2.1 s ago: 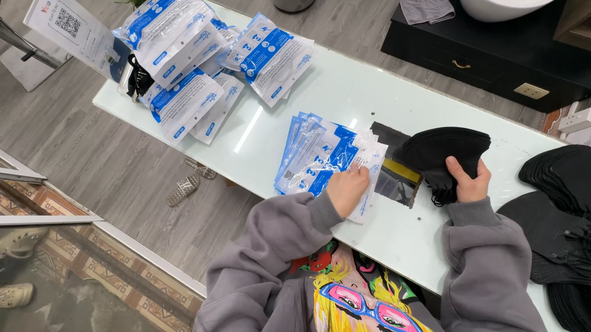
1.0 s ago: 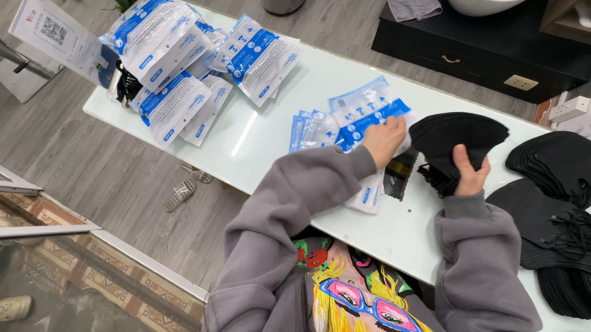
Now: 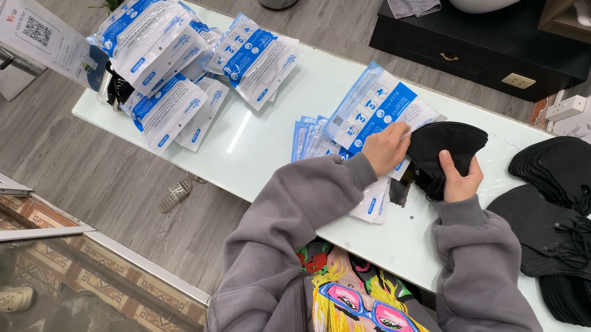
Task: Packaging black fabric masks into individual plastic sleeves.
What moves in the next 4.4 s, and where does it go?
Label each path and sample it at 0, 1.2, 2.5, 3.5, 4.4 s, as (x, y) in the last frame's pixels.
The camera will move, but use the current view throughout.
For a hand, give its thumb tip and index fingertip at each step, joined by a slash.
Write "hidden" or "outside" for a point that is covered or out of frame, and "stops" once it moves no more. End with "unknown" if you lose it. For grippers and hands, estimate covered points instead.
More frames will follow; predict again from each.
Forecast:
stack of black fabric masks: (445, 152) (423, 169) hidden hidden hidden
blue and white plastic sleeve: (382, 116) (395, 118) (431, 133) (435, 163) (457, 157)
left hand: (409, 137)/(409, 129) (421, 145)/(430, 131) (437, 189)/(436, 184) (426, 164)/(425, 147) (423, 158)/(418, 104)
right hand: (441, 148)/(450, 148) (433, 162)/(433, 164) (440, 160)/(451, 156) (484, 158)/(470, 144) (474, 166)/(464, 155)

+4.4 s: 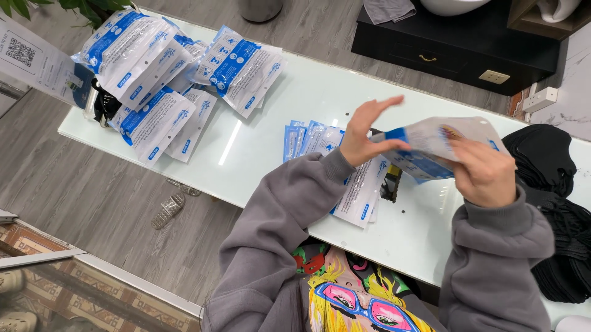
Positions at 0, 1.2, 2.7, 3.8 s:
blue and white plastic sleeve: (440, 148) (427, 150) (412, 150) (406, 158)
left hand: (408, 150)/(399, 100) (404, 141)/(410, 133) (387, 122)/(392, 120) (401, 140)/(401, 141)
right hand: (456, 155)/(446, 145) (414, 154)/(416, 146) (457, 137)/(462, 141) (436, 142)/(439, 148)

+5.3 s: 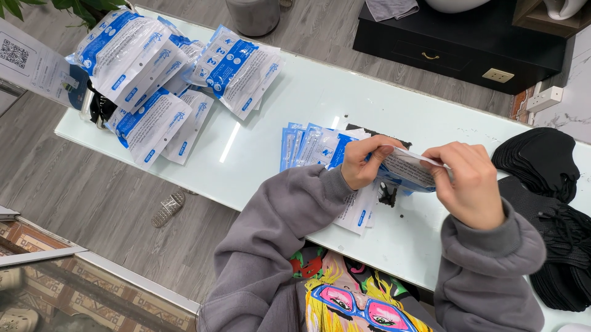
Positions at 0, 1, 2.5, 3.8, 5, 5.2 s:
blue and white plastic sleeve: (408, 169) (411, 174) (412, 156) (223, 149) stops
left hand: (388, 147)/(401, 147) (407, 160)/(409, 160) (396, 186)/(398, 173) (202, 187)/(220, 149) (404, 201)/(425, 168) (426, 179)/(440, 160)
right hand: (438, 161)/(428, 159) (426, 163)/(425, 166) (410, 189)/(416, 192) (442, 179)/(439, 176) (566, 176)/(573, 165) (560, 146)/(571, 134)

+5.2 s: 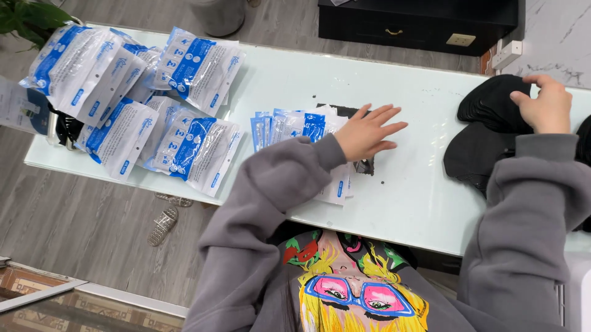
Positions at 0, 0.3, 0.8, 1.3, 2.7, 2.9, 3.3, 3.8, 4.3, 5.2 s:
black fabric mask: (497, 98) (490, 97) (473, 108) (485, 110) (379, 116) (380, 118) (379, 119) (379, 118) (378, 114) hidden
black fabric mask: hidden hidden hidden hidden (460, 113) (460, 113) (460, 113) (474, 120) (472, 98) (380, 114)
left hand: (395, 146)/(406, 124) (388, 130)/(398, 120) (386, 128)/(395, 119) (385, 123)/(396, 114) (373, 116)/(371, 135) (373, 117)/(374, 132) (374, 118)/(377, 128) (372, 116)/(376, 128) (374, 116)/(376, 131) (379, 117)/(385, 123)
right hand: (515, 92)/(523, 80) (488, 101)/(513, 73) (466, 114)/(495, 92) (500, 101)/(501, 89) (476, 106)/(474, 83) (466, 113)/(469, 88) (464, 113)/(483, 94) (498, 101)/(497, 99) (526, 84)/(531, 75) (411, 115)/(411, 114)

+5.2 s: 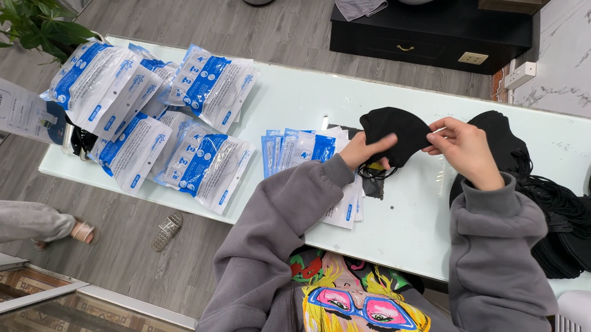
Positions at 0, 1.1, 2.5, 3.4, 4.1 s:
black fabric mask: (397, 134) (396, 137) (382, 122) hidden hidden
black fabric mask: (497, 136) (497, 136) (410, 160) (385, 141) (393, 140)
left hand: (396, 137)/(401, 143) (394, 146)/(393, 149) (380, 134)/(380, 124) (395, 157)/(398, 158) (391, 153)/(395, 157)
right hand: (429, 136)/(429, 135) (475, 136)/(495, 110) (445, 148)/(438, 144) (414, 147)/(419, 140) (468, 138)/(485, 112)

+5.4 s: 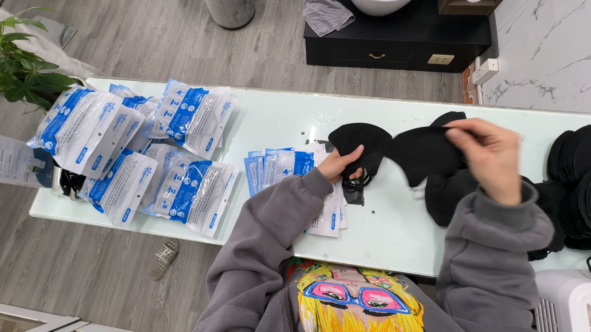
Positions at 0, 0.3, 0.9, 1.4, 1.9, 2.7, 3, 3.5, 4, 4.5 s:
black fabric mask: (425, 152) (369, 154) (363, 153) (369, 156) (368, 153) (368, 152) (368, 152) (365, 147) hidden hidden
black fabric mask: hidden (448, 136) (448, 136) (448, 136) (448, 136) (448, 136) (450, 138) (443, 138) (367, 150) (358, 150)
left hand: (364, 146)/(370, 156) (355, 143)/(363, 138) (370, 163)/(378, 158) (369, 163)/(363, 178) (369, 165)/(368, 173) (368, 164)/(373, 168) (369, 162)/(367, 174) (367, 154)/(372, 163) (330, 129)/(362, 137) (365, 167)/(369, 154)
right hand: (449, 131)/(447, 126) (395, 145)/(389, 142) (387, 144)/(389, 131) (428, 132)/(424, 118) (447, 136)/(456, 109) (470, 122)/(469, 112) (475, 117)/(464, 112) (481, 116)/(482, 114) (400, 135)/(399, 135) (384, 149)/(389, 149)

